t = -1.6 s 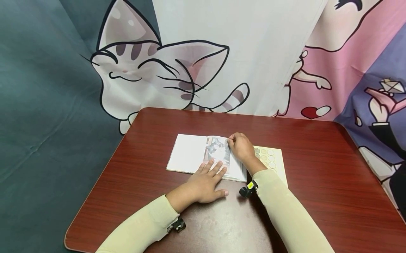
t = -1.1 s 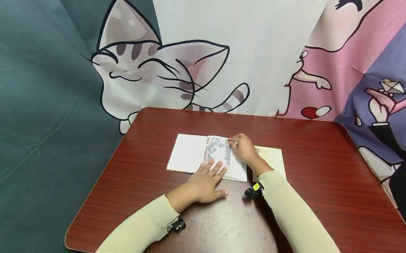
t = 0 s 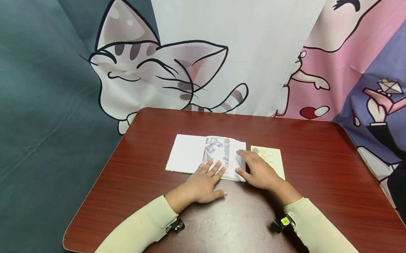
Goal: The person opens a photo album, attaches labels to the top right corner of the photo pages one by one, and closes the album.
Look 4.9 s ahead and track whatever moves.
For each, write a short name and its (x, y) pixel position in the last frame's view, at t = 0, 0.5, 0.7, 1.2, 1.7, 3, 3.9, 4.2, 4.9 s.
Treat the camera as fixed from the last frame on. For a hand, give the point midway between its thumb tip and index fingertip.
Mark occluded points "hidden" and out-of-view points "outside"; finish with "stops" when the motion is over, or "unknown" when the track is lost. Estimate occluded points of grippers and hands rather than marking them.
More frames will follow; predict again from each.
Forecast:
right hand: (237, 161) (231, 173) stops

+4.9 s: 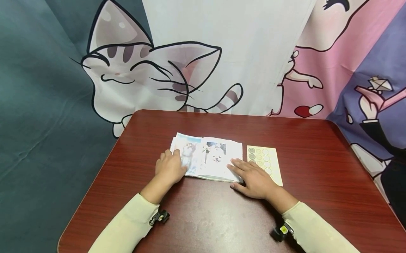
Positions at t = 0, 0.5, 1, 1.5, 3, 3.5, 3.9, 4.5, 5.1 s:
left hand: (181, 160) (182, 165) (183, 166) (192, 163) (232, 173) (241, 177) (249, 180) (252, 174) (253, 173)

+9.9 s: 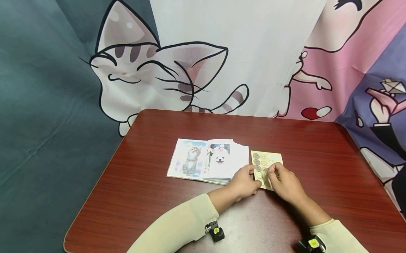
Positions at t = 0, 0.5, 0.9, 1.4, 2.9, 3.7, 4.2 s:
round gold sticker: (265, 171) (266, 171) (266, 169) (264, 167) (256, 162) (246, 156) (242, 155)
left hand: (258, 176) (260, 184) (257, 184) (237, 175) unknown
right hand: (271, 172) (272, 171) (271, 170) (269, 169) (258, 163) (250, 157) (245, 154)

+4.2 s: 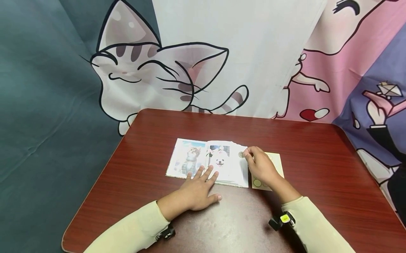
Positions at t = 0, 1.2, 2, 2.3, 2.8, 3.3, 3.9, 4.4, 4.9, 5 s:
round gold sticker: (242, 155) (232, 151) (226, 148) (224, 148) (221, 147) (218, 146) (214, 145) (212, 145) stops
right hand: (245, 154) (234, 150) (229, 149) (227, 148) (224, 146) (221, 145) (217, 144) (215, 144) stops

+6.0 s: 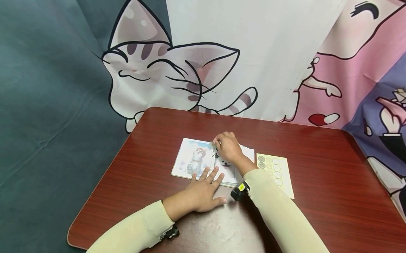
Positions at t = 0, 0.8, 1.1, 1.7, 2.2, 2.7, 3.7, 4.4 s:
right hand: (214, 143) (211, 143) (211, 143) (210, 143) (210, 143) (211, 144) (207, 150) (211, 150)

